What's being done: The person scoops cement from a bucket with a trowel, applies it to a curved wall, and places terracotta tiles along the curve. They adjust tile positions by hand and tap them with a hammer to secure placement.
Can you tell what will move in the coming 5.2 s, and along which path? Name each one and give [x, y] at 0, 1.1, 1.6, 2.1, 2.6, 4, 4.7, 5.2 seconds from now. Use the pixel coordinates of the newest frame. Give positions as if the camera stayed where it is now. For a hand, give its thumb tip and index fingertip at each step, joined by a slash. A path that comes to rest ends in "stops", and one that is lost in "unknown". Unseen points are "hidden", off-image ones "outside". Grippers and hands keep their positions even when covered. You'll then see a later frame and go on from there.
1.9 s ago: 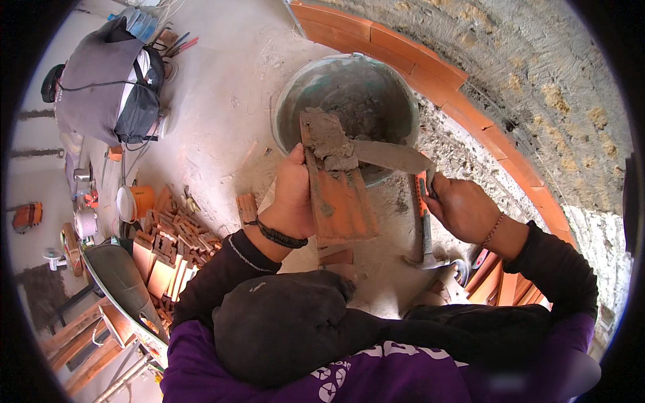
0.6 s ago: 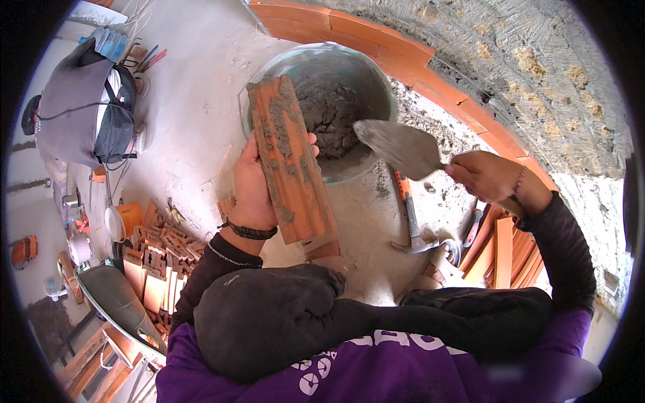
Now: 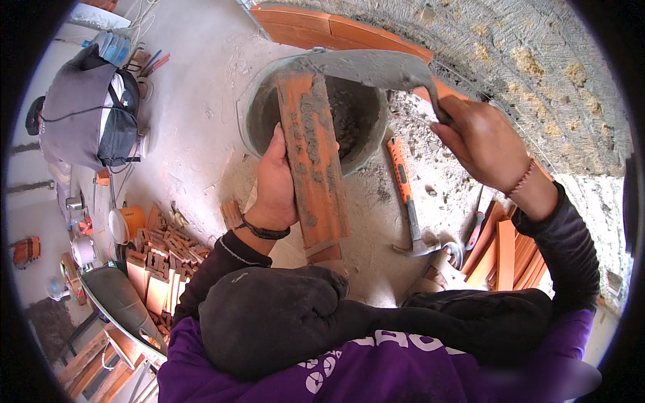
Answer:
steel trowel with wooden handle: [381, 70] [388, 119] [417, 53] [348, 105] [360, 88] [502, 153] [502, 150] [501, 144]
mortar-stained terracotta tile: [312, 161] [254, 107] [289, 126] [298, 125] [291, 112] [461, 190] [467, 184] [467, 184]
left hand: [279, 127]/[318, 121] [227, 92]/[255, 73] [281, 102]/[306, 81] [282, 92]/[319, 81] [283, 91]/[304, 82] [434, 169]/[442, 173] [436, 187]/[433, 178] [424, 201]/[430, 189]
right hand: [437, 131]/[449, 119] [451, 150]/[443, 138] [452, 130]/[456, 137] [412, 157]/[431, 173] [420, 140]/[435, 163] [518, 187]/[520, 193] [525, 176]/[530, 182] [522, 170]/[526, 175]

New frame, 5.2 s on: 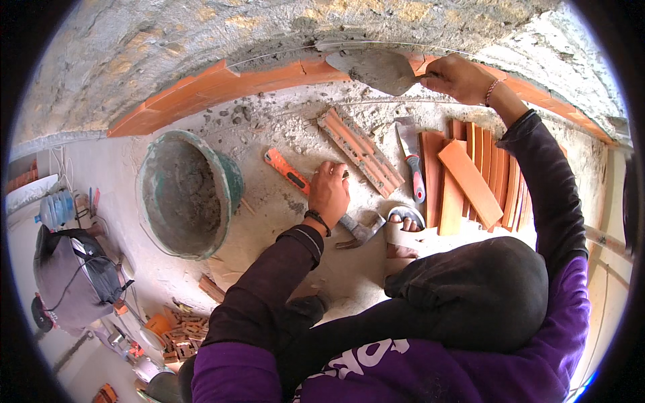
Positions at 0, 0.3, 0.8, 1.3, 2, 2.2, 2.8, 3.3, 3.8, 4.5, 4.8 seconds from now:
steel trowel with wooden handle: [379, 71] [354, 68] [366, 68] [377, 66] [393, 59] [389, 79] [217, 168] [314, 141] [406, 71] [307, 70] [290, 69]
left hand: [343, 181]/[342, 165] [344, 179]/[342, 171] [270, 78]/[276, 75] [216, 54]/[246, 47] [212, 47]/[252, 39] [217, 48]/[255, 48] [77, 135]/[88, 123] [139, 195]/[143, 191] [135, 197]/[144, 193] unknown
right hand: [422, 81]/[435, 81] [399, 80]/[412, 78] [413, 86]/[424, 88] [426, 87]/[433, 89] [440, 85]/[446, 88] [435, 103]/[444, 104] [287, 180]/[263, 163] [382, 162]/[363, 144] [448, 113]/[443, 94] [360, 99]/[351, 80] [342, 103]/[333, 83]

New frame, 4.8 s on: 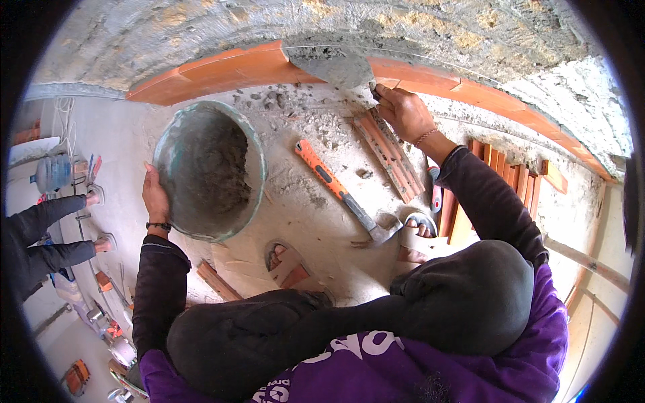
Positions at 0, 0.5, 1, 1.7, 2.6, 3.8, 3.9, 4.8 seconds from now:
steel trowel with wooden handle: [338, 65] [345, 62] [343, 94] [381, 100] [357, 62] [332, 91] [326, 88] [450, 114]
left hand: [148, 165]/[156, 165] [147, 166]/[159, 165] [149, 165]/[160, 164] [151, 161]/[163, 161] [148, 169]/[162, 168] [149, 163]/[162, 163] [147, 165]/[162, 164] [145, 136]/[137, 124]
right hand: [381, 108]/[375, 88] [388, 108]/[384, 87] [393, 138]/[386, 116] [427, 133]/[426, 140] [407, 91]/[411, 104] [371, 150]/[369, 124] [362, 144]/[362, 119] [449, 172]/[457, 155]

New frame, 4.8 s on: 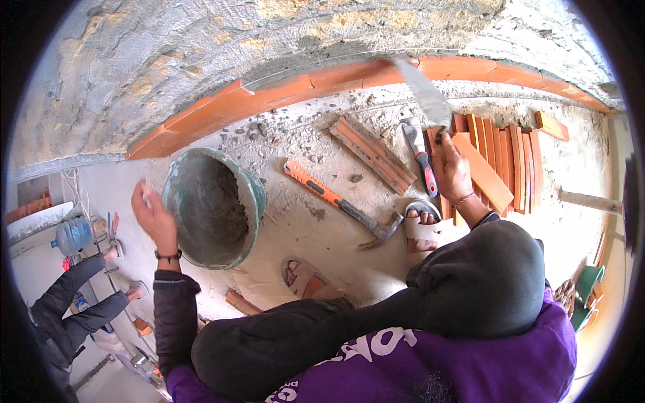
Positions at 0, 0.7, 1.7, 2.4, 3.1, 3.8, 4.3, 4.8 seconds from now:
steel trowel with wooden handle: [427, 95] [438, 113] [318, 109] [216, 177] stops
clean orange terracotta tile: [484, 173] [484, 173] [484, 173] [484, 173] [474, 162] [336, 91] [325, 84] [311, 72]
left hand: [149, 190]/[141, 180] [421, 124]/[409, 88] [186, 201]/[180, 194] [170, 294]/[203, 255] [182, 299]/[196, 284] [305, 84]/[312, 100] [295, 74]/[290, 86] [285, 65]/[271, 92]
right hand: [436, 153]/[441, 134] [442, 177]/[446, 165] [370, 134]/[343, 115] [172, 162]/[175, 156] [487, 194]/[496, 169] [383, 91]/[367, 70] [379, 86]/[385, 68] [369, 66]/[380, 48]

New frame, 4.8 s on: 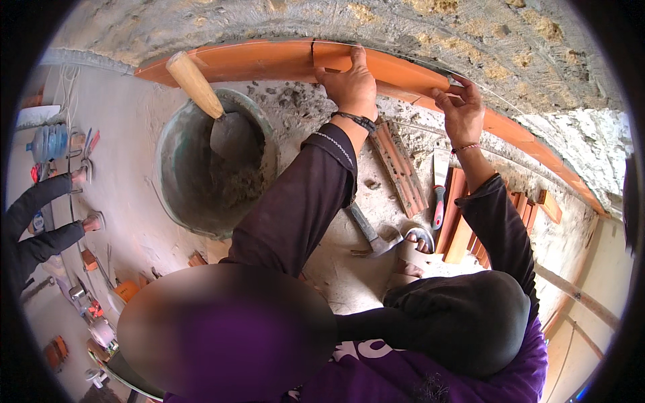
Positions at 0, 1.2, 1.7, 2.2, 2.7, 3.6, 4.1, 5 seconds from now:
steel trowel with wooden handle: [231, 134] [231, 134] [231, 134] [231, 134] [231, 134] [231, 134] [231, 134] [223, 146]
clean orange terracotta tile: [383, 69] [384, 65] [381, 62] [381, 63] [381, 63] [381, 70] [365, 144] [164, 215]
left hand: [358, 49]/[323, 67] [361, 42]/[359, 46] [352, 41]/[350, 43] [347, 48]/[345, 48] [358, 42]/[360, 43] [339, 55]/[346, 62] [333, 88]/[366, 113] [129, 208]/[156, 188]
right hand: [435, 90]/[449, 79] [432, 84]/[440, 85] [424, 82]/[435, 83] [424, 84]/[434, 83] [427, 83]/[436, 85] [423, 91]/[437, 89] [422, 210]/[433, 194] [241, 104]/[234, 98]

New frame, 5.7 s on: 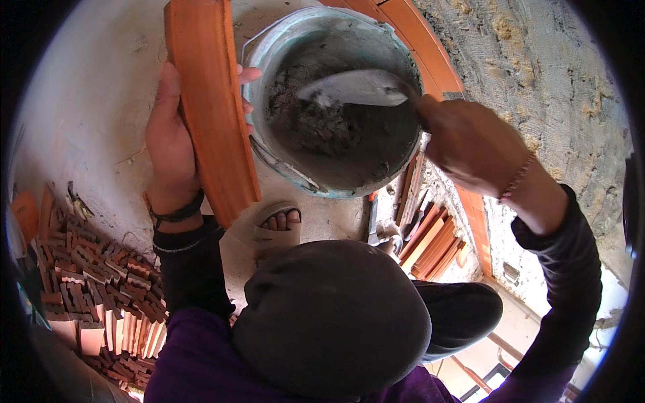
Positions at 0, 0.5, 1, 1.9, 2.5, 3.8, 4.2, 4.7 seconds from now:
steel trowel with wooden handle: [361, 89] [366, 65] [354, 117] [468, 61] [450, 71] [466, 113] [445, 61] [452, 82]
clean orange terracotta tile: [213, 109] [215, 107] [211, 112] [298, 100] [408, 173] [326, 105] [337, 112] [320, 112]
left hand: [158, 68]/[233, 59] [162, 66]/[238, 62] [156, 71]/[234, 64] [240, 6]/[332, 28] [379, 13]/[476, 93] [258, 20]/[340, 17] [276, 33]/[352, 30] [262, 37]/[337, 32]
right hand: [425, 139]/[431, 122] [414, 102]/[425, 97] [399, 142]/[412, 139] [468, 190]/[462, 176] [441, 150]/[446, 142] [469, 161]/[472, 150] [505, 137]/[510, 130] [518, 153]/[513, 184]

